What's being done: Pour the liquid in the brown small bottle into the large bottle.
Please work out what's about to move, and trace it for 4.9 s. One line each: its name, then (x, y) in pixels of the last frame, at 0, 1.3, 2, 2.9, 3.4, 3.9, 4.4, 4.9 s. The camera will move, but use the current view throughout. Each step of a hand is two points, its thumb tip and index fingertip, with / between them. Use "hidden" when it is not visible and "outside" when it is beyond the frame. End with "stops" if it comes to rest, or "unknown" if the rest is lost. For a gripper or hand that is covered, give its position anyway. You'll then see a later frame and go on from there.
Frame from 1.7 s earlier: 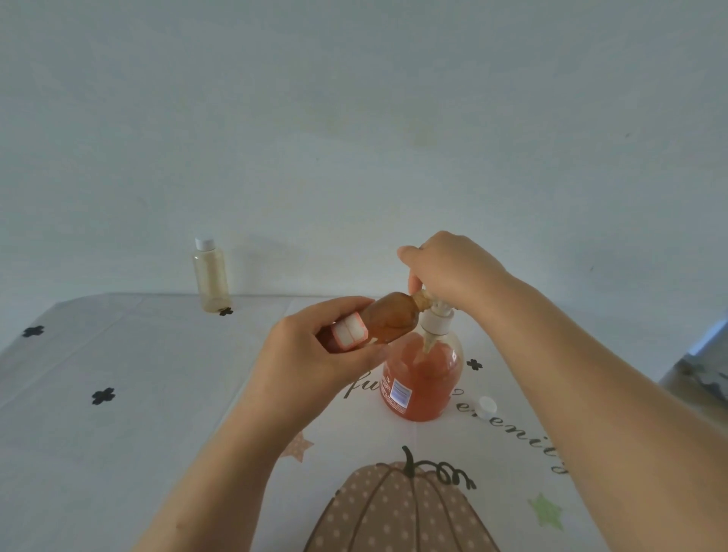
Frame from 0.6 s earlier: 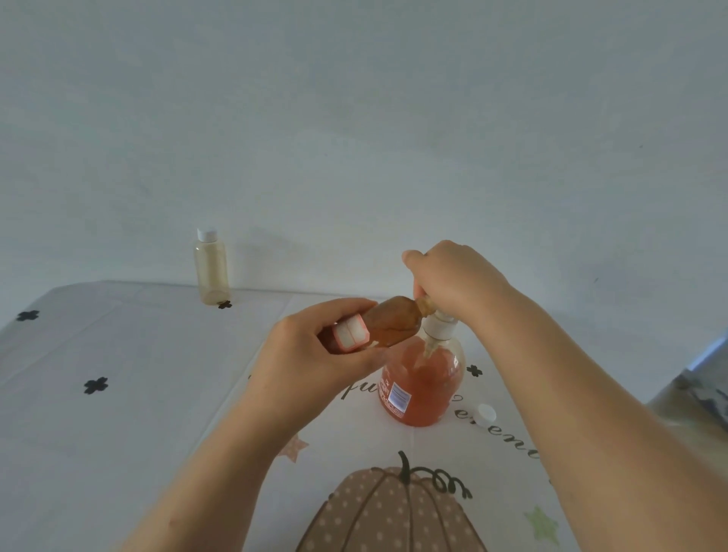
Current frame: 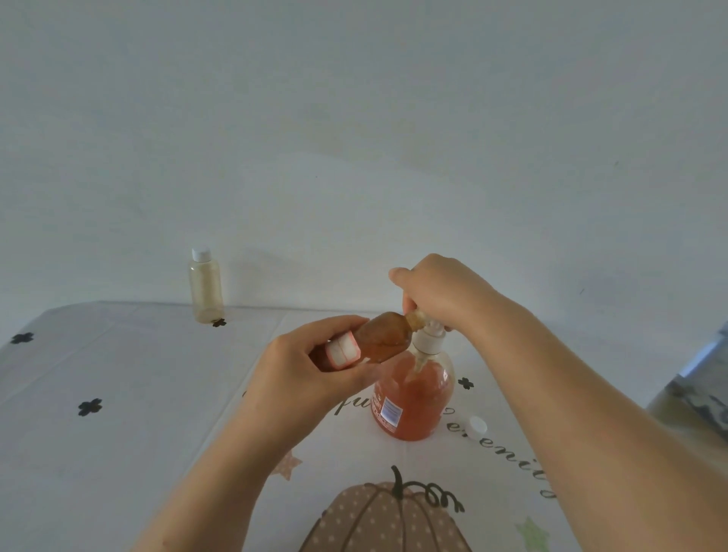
right hand: (402, 272)/(406, 303) (411, 287)/(403, 309) (409, 284)/(404, 309) (402, 279)/(401, 308) (400, 276)/(402, 306) (400, 278)/(402, 310) (404, 276)/(403, 306) (407, 270)/(405, 301)

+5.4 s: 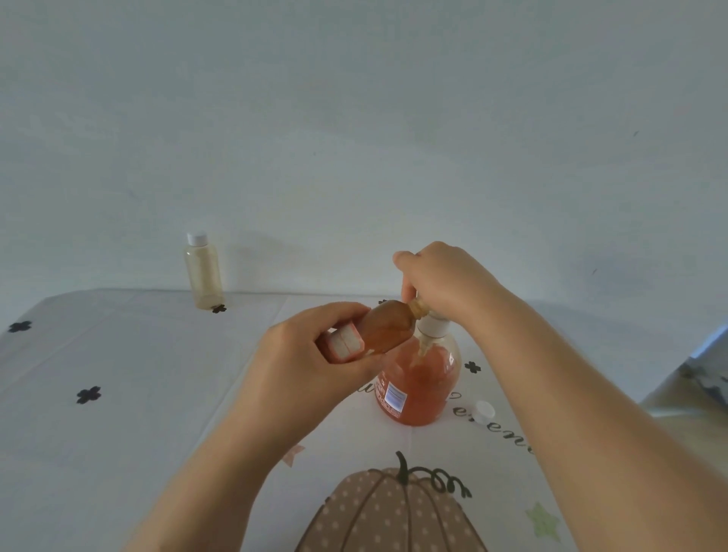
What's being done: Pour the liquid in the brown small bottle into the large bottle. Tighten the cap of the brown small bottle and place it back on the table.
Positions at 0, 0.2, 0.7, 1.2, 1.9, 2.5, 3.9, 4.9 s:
small brown bottle: (367, 332) (368, 332) (366, 332) (373, 332) (371, 330) (371, 333) (405, 390) (421, 427)
left hand: (398, 360)/(386, 327) (394, 359)/(384, 327) (388, 359)/(379, 320) (391, 361)/(383, 322) (396, 357)/(381, 319) (395, 359)/(380, 322) (426, 432)/(409, 383) (439, 476)/(437, 416)
right hand: (407, 259)/(406, 290) (406, 257)/(408, 289) (408, 260)/(407, 291) (410, 253)/(412, 286) (408, 253)/(412, 288) (413, 263)/(410, 293) (485, 404)/(474, 367) (482, 422)/(474, 404)

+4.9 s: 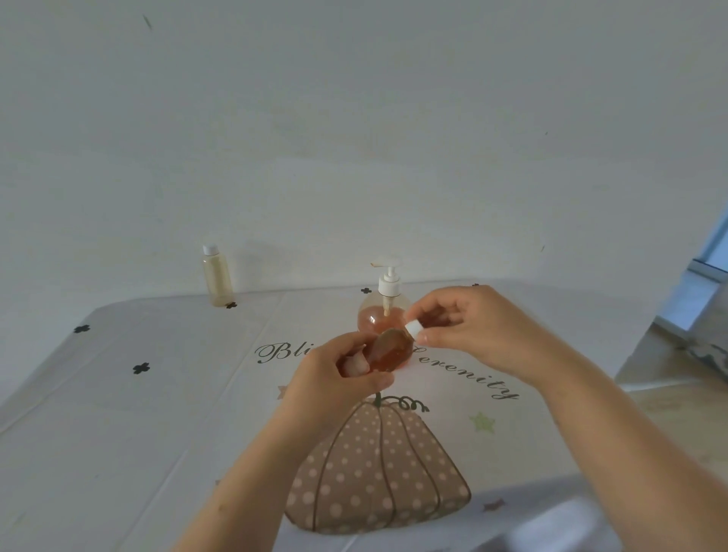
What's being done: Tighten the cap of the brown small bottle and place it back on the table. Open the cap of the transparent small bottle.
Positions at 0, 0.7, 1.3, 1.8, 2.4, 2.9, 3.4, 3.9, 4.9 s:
small brown bottle: (379, 353) (370, 355) (364, 348) (293, 321) (264, 279) (269, 278) (276, 277) stops
white screw cap: (414, 330) (407, 336) hidden hidden (272, 246) stops
small transparent bottle: (217, 280) (217, 280) (217, 280) (217, 280) (217, 280) (218, 277) (228, 279) (319, 295) (377, 329)
white screw cap: (210, 249) (210, 249) (210, 249) (210, 249) (210, 249) (213, 250) (246, 254) (355, 281) (419, 319)
left hand: (390, 379)/(386, 341) (381, 379)/(379, 338) (376, 371)/(381, 335) (312, 338)/(305, 315) (236, 284)/(230, 274) (226, 271)/(206, 266) (247, 285)/(228, 270) (338, 310)/(324, 274) (393, 337)/(383, 308)
right hand: (415, 339)/(406, 326) (393, 318)/(402, 344) (379, 311)/(400, 343) (308, 280)/(322, 311) (266, 245)/(271, 244) (269, 249)/(276, 244) (247, 232)/(263, 262) (345, 250)/(356, 295) (411, 313)/(413, 318)

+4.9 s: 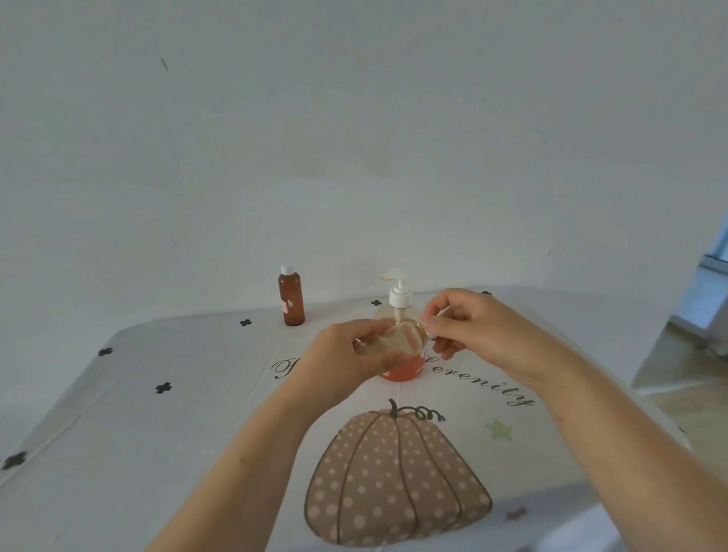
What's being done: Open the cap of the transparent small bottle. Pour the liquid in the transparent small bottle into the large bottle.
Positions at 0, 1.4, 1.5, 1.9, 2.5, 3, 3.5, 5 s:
small transparent bottle: (390, 340) (349, 304) (351, 301) (352, 294) (345, 296) (344, 301) (345, 295) (344, 293)
white screw cap: (430, 329) (475, 372) stops
left hand: (406, 348)/(395, 320) (365, 310)/(351, 288) (366, 307)/(353, 285) (366, 301)/(352, 273) (354, 313)/(342, 287) (354, 316)/(344, 293) (354, 310)/(343, 290) (345, 294)/(339, 291)
right hand: (422, 323)/(424, 329) (400, 268)/(391, 262) (398, 269)/(391, 262) (397, 259)/(392, 265) (384, 259)/(377, 263) (382, 269)/(378, 269) (387, 250)/(383, 260) (377, 248)/(382, 273)

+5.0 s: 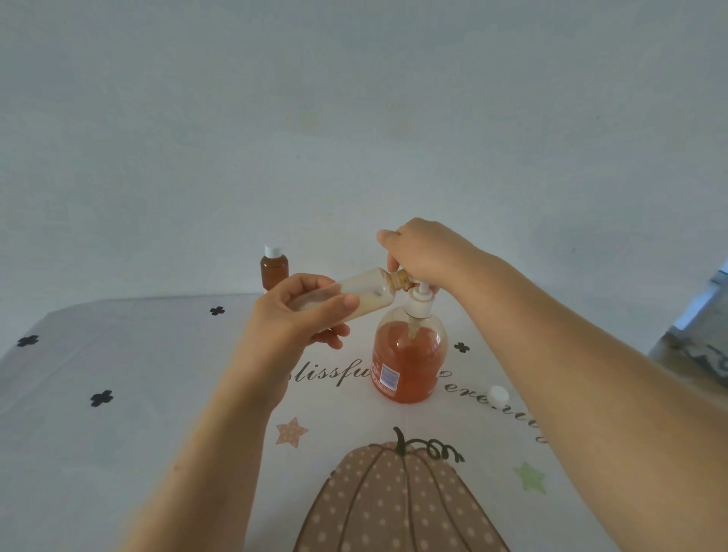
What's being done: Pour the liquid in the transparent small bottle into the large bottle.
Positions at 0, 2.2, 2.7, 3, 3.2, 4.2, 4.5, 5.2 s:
right hand: (391, 235)/(393, 267) (393, 252)/(391, 272) unknown

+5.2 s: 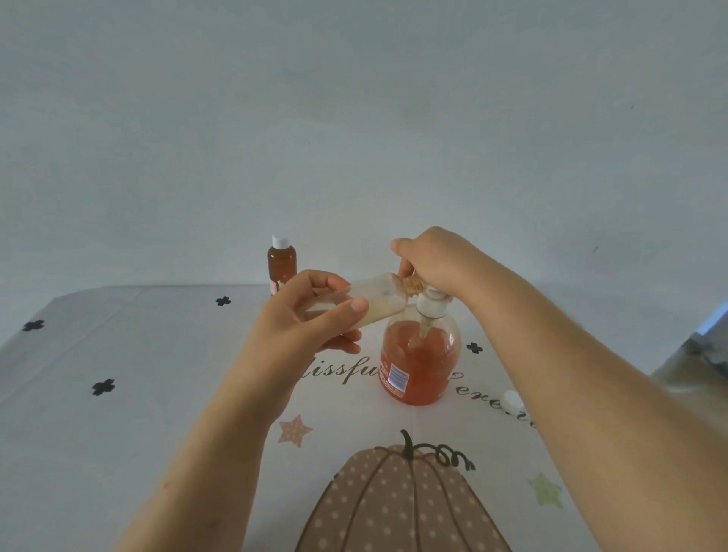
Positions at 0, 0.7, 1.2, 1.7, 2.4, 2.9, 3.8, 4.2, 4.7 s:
right hand: (405, 245)/(406, 268) (407, 240)/(407, 263) (410, 245)/(409, 271) (413, 255)/(407, 268) (395, 258)/(402, 272) (401, 232)/(401, 260) (412, 250)/(403, 265) (412, 247)/(403, 260) (412, 241)/(405, 256)

